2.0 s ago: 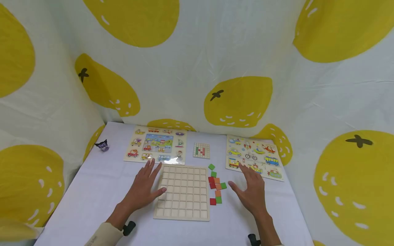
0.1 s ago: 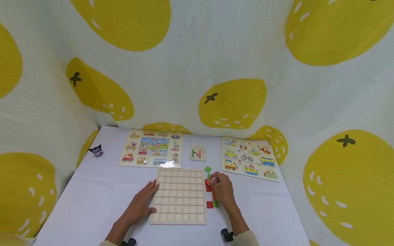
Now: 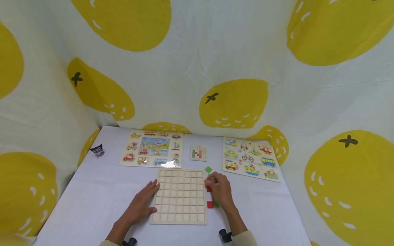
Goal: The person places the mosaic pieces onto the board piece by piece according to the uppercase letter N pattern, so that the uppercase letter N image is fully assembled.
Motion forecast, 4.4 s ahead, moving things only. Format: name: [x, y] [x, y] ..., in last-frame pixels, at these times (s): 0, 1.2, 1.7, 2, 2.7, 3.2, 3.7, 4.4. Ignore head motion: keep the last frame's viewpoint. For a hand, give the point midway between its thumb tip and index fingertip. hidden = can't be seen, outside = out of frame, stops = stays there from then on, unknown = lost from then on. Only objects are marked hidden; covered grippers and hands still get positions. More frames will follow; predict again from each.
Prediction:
orange square mosaic tile: [207, 182] [188, 186] stops
orange square mosaic tile: hidden hidden [214, 190] [215, 191] [217, 193] [205, 192] [192, 193] [187, 194]
right hand: [211, 181] [195, 186] [217, 186] [219, 189] [219, 192] [210, 191] [196, 192] [191, 193]

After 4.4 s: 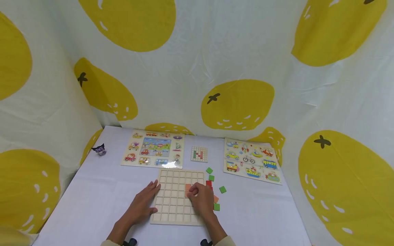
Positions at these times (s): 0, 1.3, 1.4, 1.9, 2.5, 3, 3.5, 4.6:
orange square mosaic tile: [216, 199] [215, 200] [215, 199] [215, 199] [194, 203] [187, 201] stops
right hand: [192, 194] [220, 199] [219, 200] [219, 198] [198, 204] [192, 201] [193, 201] [214, 190]

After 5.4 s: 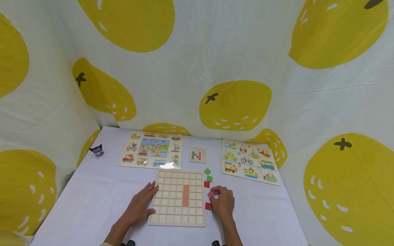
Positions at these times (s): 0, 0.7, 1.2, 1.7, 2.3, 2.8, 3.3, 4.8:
red square mosaic tile: [211, 194] [204, 200] [188, 210] stops
red square mosaic tile: [207, 184] [207, 184] [207, 184] [207, 184] [207, 184] [207, 184] [208, 186] [182, 201]
right hand: [214, 194] [209, 199] [193, 209] [189, 211] [198, 199] [211, 184] [210, 185] [186, 201]

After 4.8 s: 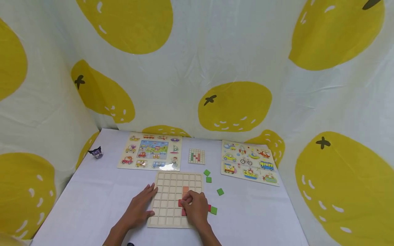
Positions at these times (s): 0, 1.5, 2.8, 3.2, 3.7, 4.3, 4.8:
red square mosaic tile: [209, 208] [208, 208] [184, 204] [175, 200] [172, 197] stops
right hand: [185, 202] [212, 209] [187, 204] [179, 201] [176, 197] [174, 196] [202, 184]

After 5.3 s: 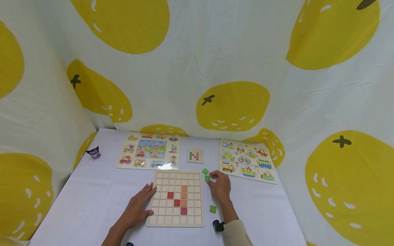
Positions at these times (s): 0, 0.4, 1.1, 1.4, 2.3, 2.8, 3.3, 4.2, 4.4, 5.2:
green square mosaic tile: [207, 178] [207, 180] [195, 188] [183, 190] [164, 189] stops
green square mosaic tile: [205, 172] [205, 172] [205, 172] [205, 172] [205, 172] [205, 172] [205, 172] [205, 171] [205, 170] [187, 182]
right hand: [212, 179] [212, 182] [198, 187] [186, 191] [167, 189] [170, 187] [202, 170] [209, 172] [209, 171] [190, 181]

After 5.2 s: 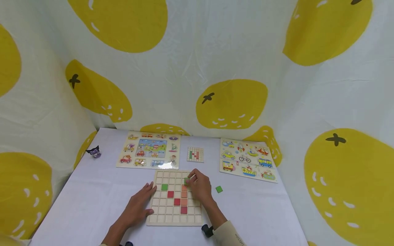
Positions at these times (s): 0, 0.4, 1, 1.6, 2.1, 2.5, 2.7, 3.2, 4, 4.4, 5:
green square mosaic tile: [187, 181] [170, 193] [163, 194] stops
green square mosaic tile: [213, 208] [213, 208] [213, 208] [213, 208] [213, 208] [213, 208] [213, 208] [213, 207] [194, 209] [177, 204] [164, 201]
right hand: [190, 180] [175, 192] [167, 194] [168, 194] [188, 191] [209, 201] [215, 208] [215, 209] [199, 207] [181, 204] [168, 201]

